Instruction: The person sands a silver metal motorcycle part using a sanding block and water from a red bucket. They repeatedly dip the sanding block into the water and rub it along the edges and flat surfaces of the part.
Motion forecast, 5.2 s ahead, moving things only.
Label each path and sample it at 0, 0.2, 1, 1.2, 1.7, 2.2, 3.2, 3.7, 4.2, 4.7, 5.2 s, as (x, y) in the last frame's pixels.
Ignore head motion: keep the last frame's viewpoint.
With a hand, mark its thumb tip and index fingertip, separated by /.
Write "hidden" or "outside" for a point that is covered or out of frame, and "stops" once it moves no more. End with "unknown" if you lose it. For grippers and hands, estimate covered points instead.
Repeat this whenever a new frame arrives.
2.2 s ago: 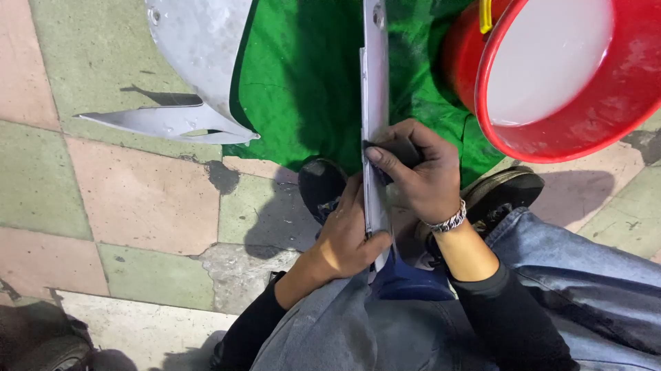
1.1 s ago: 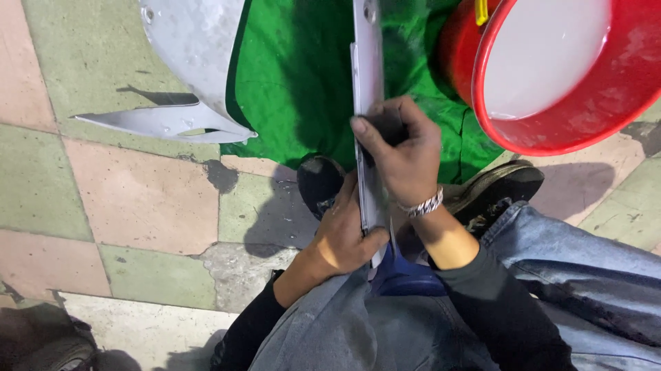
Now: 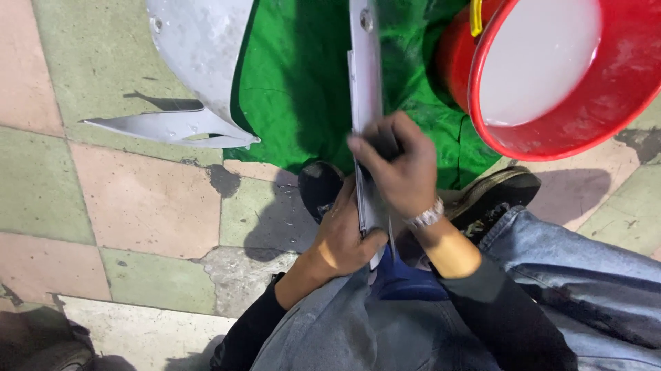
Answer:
silver motorcycle fairing panel: (366, 93) (376, 92) (361, 111) (364, 95) (371, 93) (374, 92) (373, 97) (375, 97) (371, 97) (367, 79) (373, 108)
dark sandpaper piece: (382, 142) (389, 212) (408, 189) (412, 183) (384, 159) (392, 163) (416, 185) (401, 201) (393, 171) (385, 104) (383, 33)
left hand: (378, 230)/(379, 172) (389, 225)/(385, 190) (385, 227)/(362, 178) (383, 231)/(370, 180) (391, 228)/(376, 176) (387, 229)/(378, 174) (386, 230)/(378, 176) (394, 238)/(385, 176) (391, 237)/(384, 172) (389, 236)/(375, 169) (395, 241)/(379, 177)
right hand: (351, 140)/(373, 141) (355, 224)/(358, 210) (409, 261)/(397, 255) (384, 182)/(394, 172) (355, 156)/(371, 149) (365, 152)/(377, 150) (393, 176)/(404, 171) (374, 192)/(381, 181) (368, 159)/(379, 155) (363, 95)/(372, 93) (357, 28)/(379, 36)

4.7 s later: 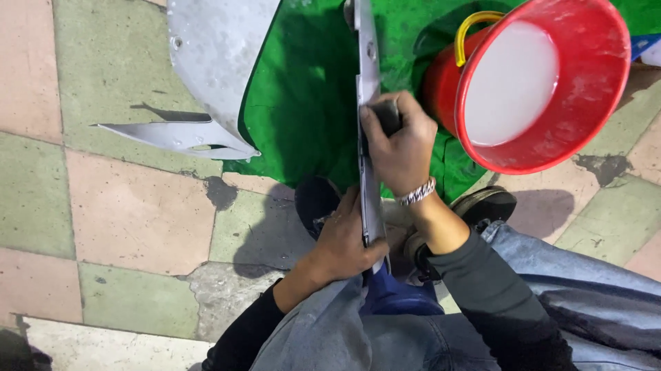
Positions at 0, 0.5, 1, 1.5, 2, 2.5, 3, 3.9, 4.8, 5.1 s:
silver motorcycle fairing panel: (367, 98) (371, 124) (336, 45) (338, 23) (634, 96) (592, 110) outside outside outside (628, 163)
dark sandpaper piece: (385, 116) (383, 58) (488, 29) (651, 33) outside outside outside outside outside outside
left hand: (386, 241)/(373, 178) (391, 246)/(376, 187) (325, 123)/(318, 86) outside (580, 21)/outside (447, 206)/(355, 77) (458, 216)/(437, 162) (438, 227)/(418, 179) (337, 194)/(315, 141) (270, 158)/(250, 115)
right hand: (366, 108)/(374, 107) (362, 53)/(380, 61) (468, 30)/(485, 22) (634, 20)/(634, 15) outside outside outside outside outside outside

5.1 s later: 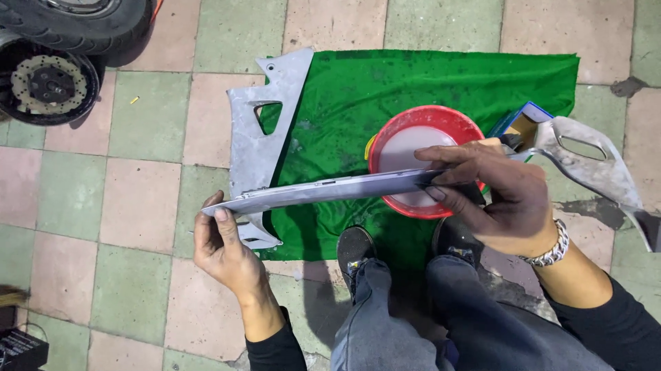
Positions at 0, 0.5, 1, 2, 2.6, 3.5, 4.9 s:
silver motorcycle fairing panel: (377, 184) (381, 180) (367, 134) (403, 113) (405, 116) (323, 182) (325, 194)
dark sandpaper piece: (463, 194) (435, 195) (428, 173) (396, 156) (401, 155) (452, 132) (431, 175)
left hand: (218, 210)/(218, 199) (334, 210)/(321, 178) (332, 182)/(311, 191) (365, 171)/(345, 175) (363, 177)/(346, 181) (254, 203)/(240, 222) (375, 214)/(352, 184)
right hand: (433, 190)/(442, 190) (406, 191)/(403, 182) (425, 177)/(425, 176) (381, 141)/(390, 142) (387, 141)/(400, 145) (454, 130)/(458, 121) (437, 179)/(433, 174)

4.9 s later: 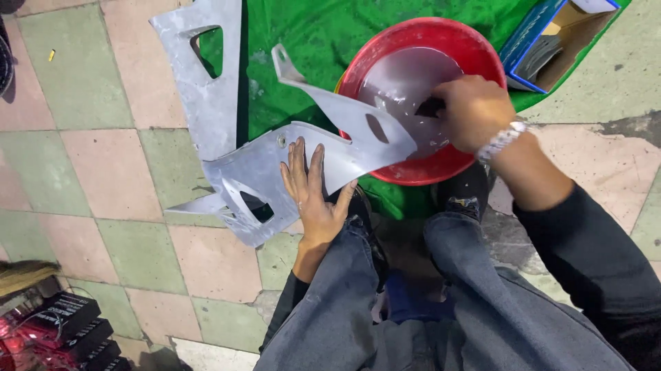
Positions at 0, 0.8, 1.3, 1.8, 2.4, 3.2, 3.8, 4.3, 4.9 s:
dark sandpaper piece: (431, 107) (367, 130) (347, 154) (365, 162) (358, 161) (377, 166) (359, 174) (356, 169) (351, 178)
left hand: (357, 177)/(322, 146) (360, 186)/(368, 148) (365, 186)/(362, 162) (384, 190)/(378, 166) (380, 187)/(375, 164) (371, 201)/(390, 178) (340, 199)/(365, 181) (351, 196)/(367, 176) (347, 198)/(357, 176)
right hand: (438, 113)/(434, 104) (384, 148)/(385, 132) (391, 146)/(399, 146) (393, 145)/(400, 143) (392, 145)/(402, 144) (389, 149)/(397, 150) (384, 153)/(394, 155) stops

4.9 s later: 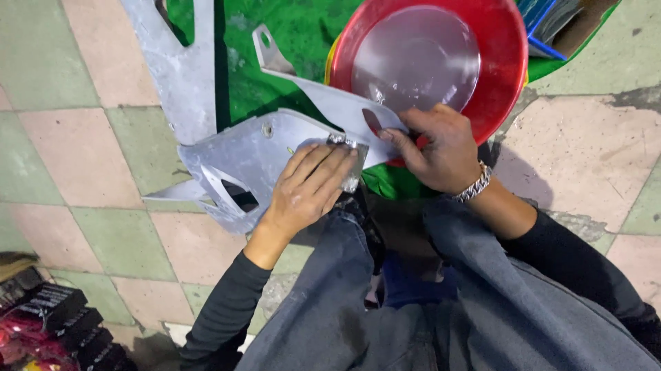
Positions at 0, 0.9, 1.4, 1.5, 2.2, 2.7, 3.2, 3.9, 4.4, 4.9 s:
silver motorcycle fairing panel: (277, 155) (277, 157) (275, 157) (281, 158) (286, 158) (278, 157) (291, 171) (300, 173) (302, 177) (281, 163)
dark sandpaper piece: (349, 160) (366, 161) (343, 158) (346, 155) (360, 156) (356, 159) (363, 149) (345, 144) (354, 144) (344, 131)
left hand: (346, 182)/(356, 158) (359, 179)/(376, 157) (344, 173)/(350, 153) (349, 177)/(359, 158) (377, 192)/(373, 161) (362, 192)/(366, 164) (367, 153)/(326, 82) (360, 139)/(324, 97) (363, 146)/(325, 103) (334, 157)/(297, 110)
right hand: (384, 133)/(399, 135) (381, 131)/(398, 131) (384, 133)/(397, 131) (383, 132)/(398, 131) (382, 132)/(397, 131) (386, 131)/(398, 130) (385, 130)/(397, 132) (392, 119)/(400, 137) (363, 145)/(386, 123) (356, 138)/(384, 103)

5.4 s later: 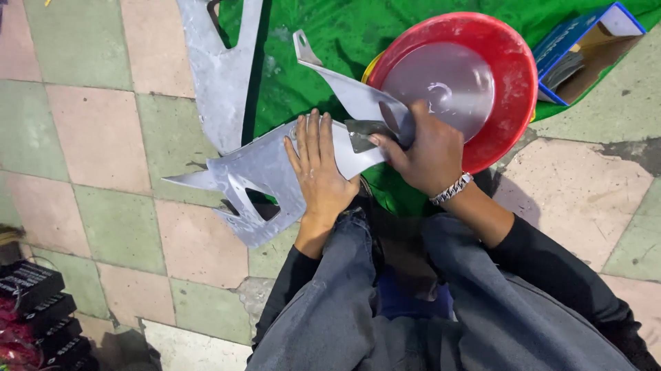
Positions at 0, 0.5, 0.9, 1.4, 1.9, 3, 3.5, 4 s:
silver motorcycle fairing panel: (299, 160) (303, 161) (302, 161) (310, 178) (304, 179) (303, 185) (301, 178) (300, 178)
dark sandpaper piece: (366, 135) (354, 125) (355, 113) (354, 101) (333, 93) (394, 155) (409, 149) (397, 149)
left hand: (353, 165)/(327, 114) (359, 162)/(327, 115) (360, 162)/(329, 118) (375, 188)/(356, 137) (376, 187)/(355, 139) (369, 204)/(369, 157) (346, 175)/(363, 147) (356, 171)/(363, 148)
right hand: (377, 141)/(408, 116) (362, 133)/(392, 94) (363, 126)/(391, 102) (364, 106)/(385, 111) (338, 101)/(372, 109) (395, 183)/(376, 161) (411, 188)/(399, 146) (396, 188)/(385, 147)

